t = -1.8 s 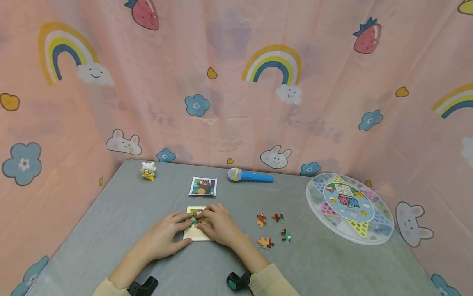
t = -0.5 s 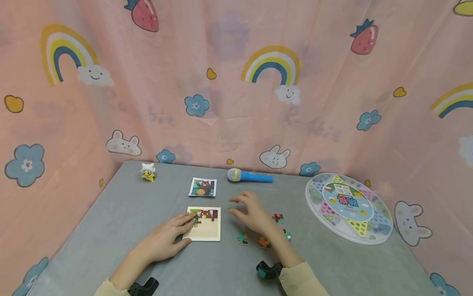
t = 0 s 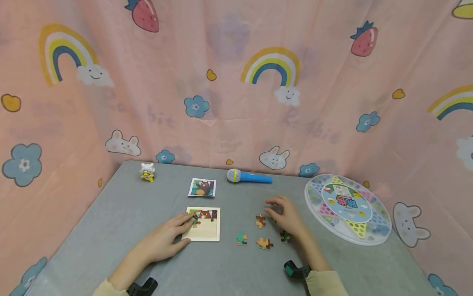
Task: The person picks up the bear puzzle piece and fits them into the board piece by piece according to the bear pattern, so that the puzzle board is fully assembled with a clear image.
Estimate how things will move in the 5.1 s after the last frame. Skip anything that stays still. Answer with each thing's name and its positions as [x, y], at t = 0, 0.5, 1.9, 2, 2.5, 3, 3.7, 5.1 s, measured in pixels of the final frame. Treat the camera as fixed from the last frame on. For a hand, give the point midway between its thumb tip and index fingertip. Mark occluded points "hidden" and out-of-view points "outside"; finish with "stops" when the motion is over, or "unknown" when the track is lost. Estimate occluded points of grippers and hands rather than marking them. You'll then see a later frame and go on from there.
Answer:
brown and orange bear face puzzle piece: [260, 221] [260, 221] [259, 220] [259, 220] [259, 218] [259, 212] [234, 204] [202, 222]
right hand: [271, 205] [274, 213] [268, 220] [268, 219] [268, 217] [268, 212] [243, 205] [212, 222]

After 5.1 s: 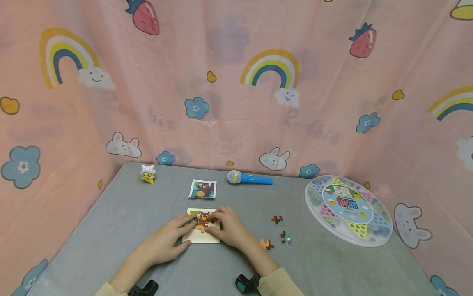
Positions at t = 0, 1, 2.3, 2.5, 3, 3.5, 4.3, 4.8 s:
right hand: [213, 224] [212, 223] [213, 222] [216, 219] [243, 210] [278, 209] [286, 218] [287, 219]

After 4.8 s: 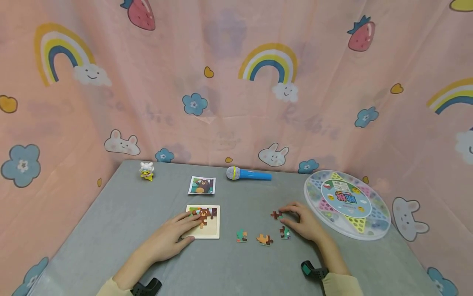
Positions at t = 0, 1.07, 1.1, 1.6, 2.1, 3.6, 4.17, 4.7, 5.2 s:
dark brown puzzle piece: [276, 215] [275, 213] [275, 213] [252, 210] [221, 214] [211, 219] stops
right hand: [286, 214] [285, 212] [284, 212] [262, 209] [233, 212] [221, 219] stops

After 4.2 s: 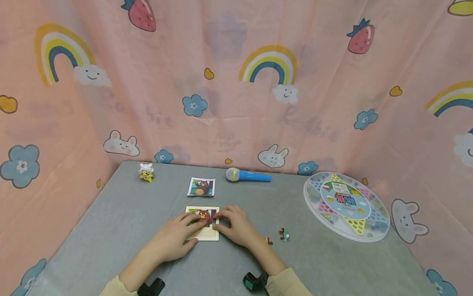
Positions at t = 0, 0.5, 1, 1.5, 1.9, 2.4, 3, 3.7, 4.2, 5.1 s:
teal and orange corner puzzle piece: [241, 238] [241, 238] [241, 238] [241, 238] [241, 238] [241, 238] [242, 238] [242, 238] [242, 236] [215, 213]
left hand: [210, 230] [211, 228] [208, 227] [198, 224] [198, 224] unknown
right hand: [220, 222] [220, 220] [221, 220] [229, 213] [251, 213] [251, 233] [250, 241] [249, 239] [250, 236] [225, 215]

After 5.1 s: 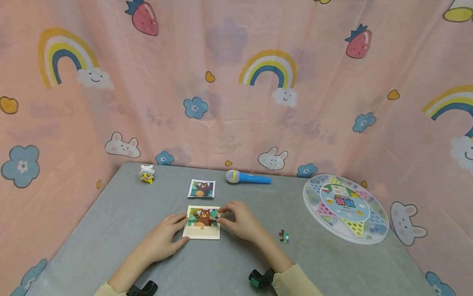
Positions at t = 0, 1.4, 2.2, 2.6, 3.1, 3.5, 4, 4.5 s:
teal and orange corner puzzle piece: [215, 215] [193, 226] stops
right hand: [225, 216] [202, 229] [202, 229] [205, 226] [205, 225] [203, 226] [201, 230] [206, 227]

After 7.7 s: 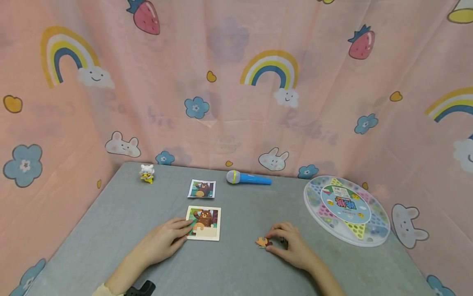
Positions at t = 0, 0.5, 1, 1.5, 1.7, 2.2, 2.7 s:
orange bear belly puzzle piece: [264, 242] [261, 231] [245, 221] [230, 216] [222, 215] [205, 219] [202, 228]
right hand: [271, 242] [268, 231] [253, 222] [237, 217] [230, 216] [214, 221] [211, 229]

